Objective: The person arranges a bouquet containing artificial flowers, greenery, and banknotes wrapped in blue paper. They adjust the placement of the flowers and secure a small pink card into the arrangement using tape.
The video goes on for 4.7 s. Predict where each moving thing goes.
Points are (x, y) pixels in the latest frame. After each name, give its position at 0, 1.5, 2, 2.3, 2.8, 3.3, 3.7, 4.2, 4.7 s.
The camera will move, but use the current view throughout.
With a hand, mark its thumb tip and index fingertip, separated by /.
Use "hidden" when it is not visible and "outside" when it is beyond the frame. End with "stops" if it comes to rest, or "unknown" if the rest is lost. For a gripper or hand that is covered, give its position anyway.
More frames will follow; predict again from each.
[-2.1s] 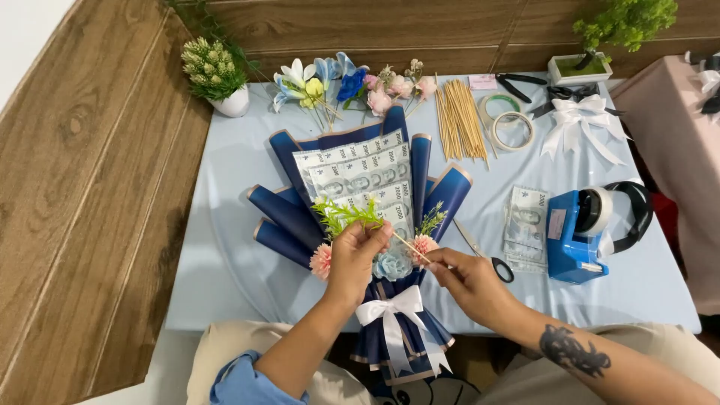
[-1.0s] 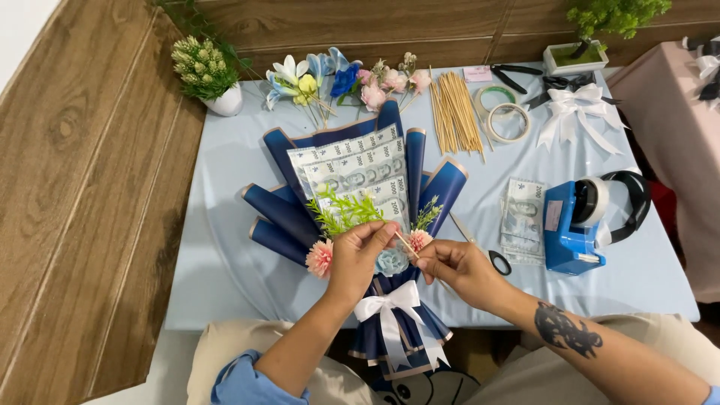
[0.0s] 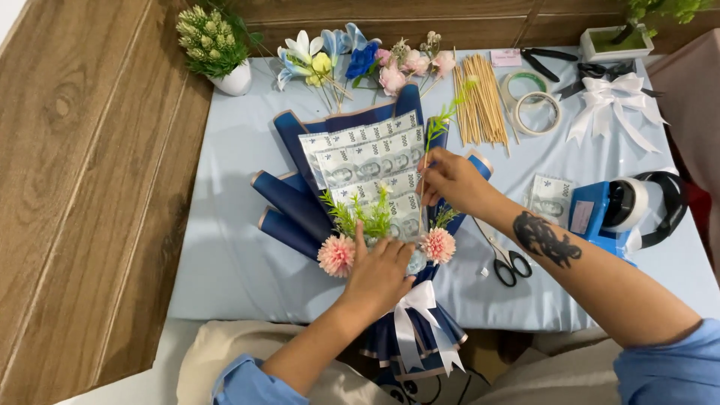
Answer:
green sprig on a skewer: (436, 129) (390, 192) (393, 190) (393, 192) (394, 200) (393, 209) stops
left hand: (412, 277)/(411, 246) (418, 296)/(424, 266) (426, 367)/(431, 302) (422, 365)/(429, 302) (423, 363)/(429, 301) (422, 362)/(430, 302) (430, 370)/(428, 302) (432, 371)/(431, 302) (435, 372)/(432, 302)
right hand: (424, 174)/(418, 172) (396, 220)/(402, 223) (397, 214)/(400, 221) (401, 215)/(404, 225) (402, 229)/(405, 235) (396, 242)/(405, 244) (402, 200)/(399, 203) (406, 219)/(392, 212) (390, 248)/(396, 254)

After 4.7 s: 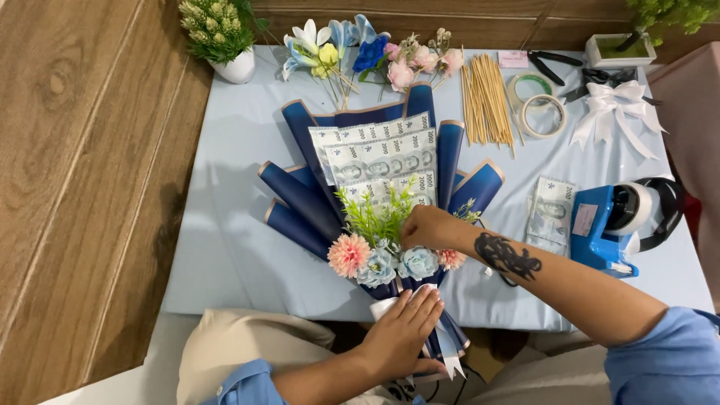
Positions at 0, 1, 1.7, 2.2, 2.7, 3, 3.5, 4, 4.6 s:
left hand: (445, 373)/(442, 301) (446, 372)/(439, 299) (440, 369)/(439, 299) (441, 368)/(440, 299) (453, 371)/(444, 299) (457, 349)/(442, 284) (434, 293)/(437, 274) (391, 237)/(380, 237) (407, 265)/(403, 257)
right hand: (401, 246)/(407, 252) (404, 216)/(407, 222) (409, 229)/(412, 239) (421, 232)/(424, 249) (411, 222)/(428, 237) (472, 261)/(479, 254) (453, 245)/(450, 236) (417, 227)/(407, 224) (456, 267)/(465, 252)

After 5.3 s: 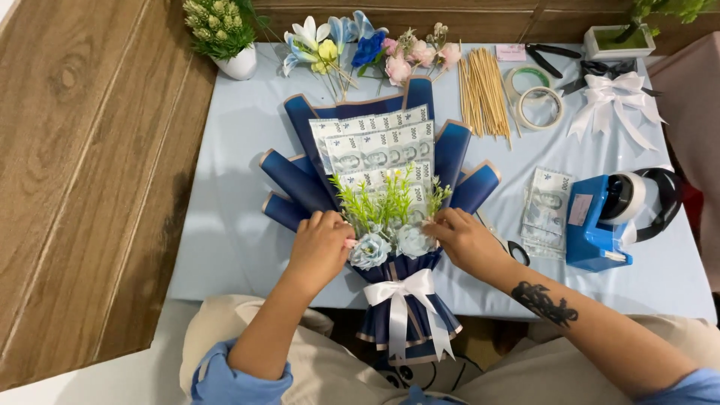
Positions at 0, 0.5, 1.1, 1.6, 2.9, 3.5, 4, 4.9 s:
green sprig on a skewer: (397, 197) (397, 197) (397, 197) (397, 197) (397, 197) (397, 197) (397, 197) (383, 189)
left hand: (346, 248)/(348, 243) (376, 243)/(373, 240) (394, 279)/(384, 285) (390, 306)/(398, 281) (344, 186)/(343, 188) (339, 186)/(339, 174) (353, 191)/(340, 186) (370, 192)/(369, 197)
right hand: (438, 234)/(430, 234) (421, 244)/(414, 234) (382, 258)/(374, 243) (405, 248)/(405, 243) (415, 188)/(414, 182) (422, 184)/(425, 175) (422, 180)/(423, 179) (389, 203)/(397, 205)

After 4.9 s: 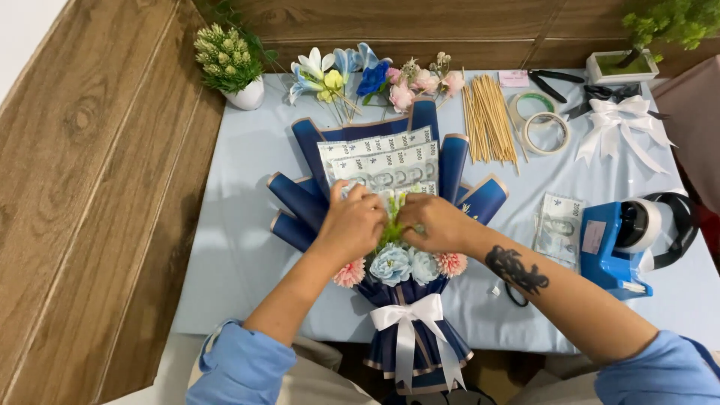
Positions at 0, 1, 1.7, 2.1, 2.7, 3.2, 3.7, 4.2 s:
green sprig on a skewer: (395, 219) (403, 220) (421, 258) (422, 258) (424, 258) (425, 235) (419, 235) (420, 244)
left hand: (380, 222)/(380, 227) (401, 242)/(380, 236) (408, 260)/(378, 256) (414, 268)/(406, 260) (406, 251)/(390, 243) (390, 242)/(388, 234) (388, 236)/(386, 234) (362, 225)/(364, 219)
right hand: (401, 233)/(409, 235) (421, 233)/(415, 229) (432, 250)/(431, 250) (428, 253)/(429, 253) (432, 251)/(426, 247) (428, 261)/(434, 263) (421, 257)/(428, 256) (437, 249)/(436, 249)

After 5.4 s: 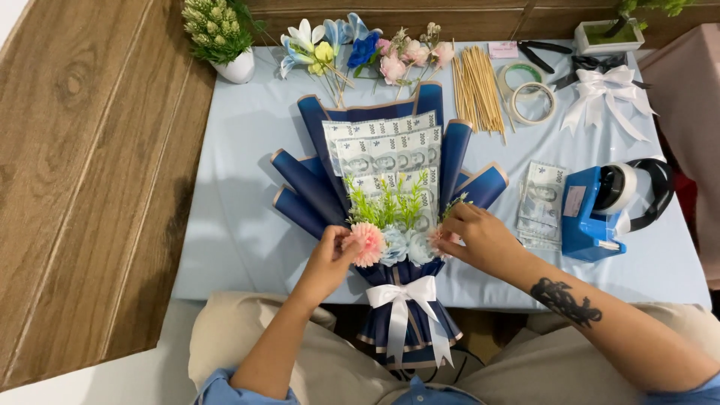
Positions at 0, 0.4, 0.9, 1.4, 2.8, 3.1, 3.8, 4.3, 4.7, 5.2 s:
banknote bouquet in blue paper: (391, 206) (391, 206) (391, 206) (391, 206) (391, 208) (393, 209) (407, 173) (376, 186) (374, 180) (374, 180)
left hand: (360, 244)/(349, 235) (363, 258)/(362, 231) (362, 254)/(360, 253) (329, 237)/(336, 218) (386, 305)/(376, 289) (402, 304)/(392, 286) (415, 283)/(406, 261) (390, 281)/(380, 269) (332, 263)/(314, 244) (301, 255)/(274, 240)
right hand: (435, 243)/(449, 239) (374, 261)/(368, 213) (391, 258)/(392, 235) (453, 263)/(472, 251) (440, 294)/(442, 278) (428, 303)/(426, 283) (443, 283)/(442, 261) (420, 272)/(422, 255) (515, 146)/(520, 155) (516, 61)/(518, 72)

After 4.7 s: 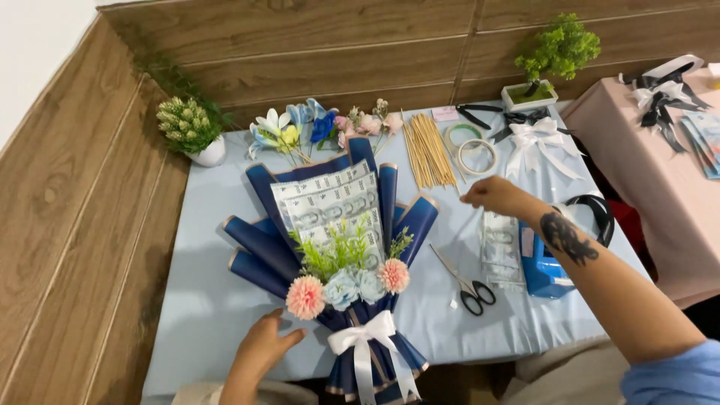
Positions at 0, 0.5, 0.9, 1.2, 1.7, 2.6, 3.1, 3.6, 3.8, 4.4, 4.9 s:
small pink card: (444, 114) (444, 114) (444, 114) (442, 115) (448, 113) (422, 203) (404, 326) (400, 314) (397, 314) (397, 313) (409, 287)
piece of clear tape: hidden hidden hidden hidden hidden hidden hidden hidden (571, 267) (561, 297) (440, 288)
left hand: (307, 331)/(289, 313) (280, 324)/(252, 312) unknown
right hand: (462, 200)/(468, 207) (458, 123)/(461, 132) (444, 115)/(463, 116) (444, 118)/(463, 122) (470, 119)/(467, 124) (436, 201)/(439, 206) (451, 302)/(449, 297) (572, 266)/(567, 270) (570, 266)/(573, 271) (561, 294)/(562, 297) (451, 285)/(444, 298)

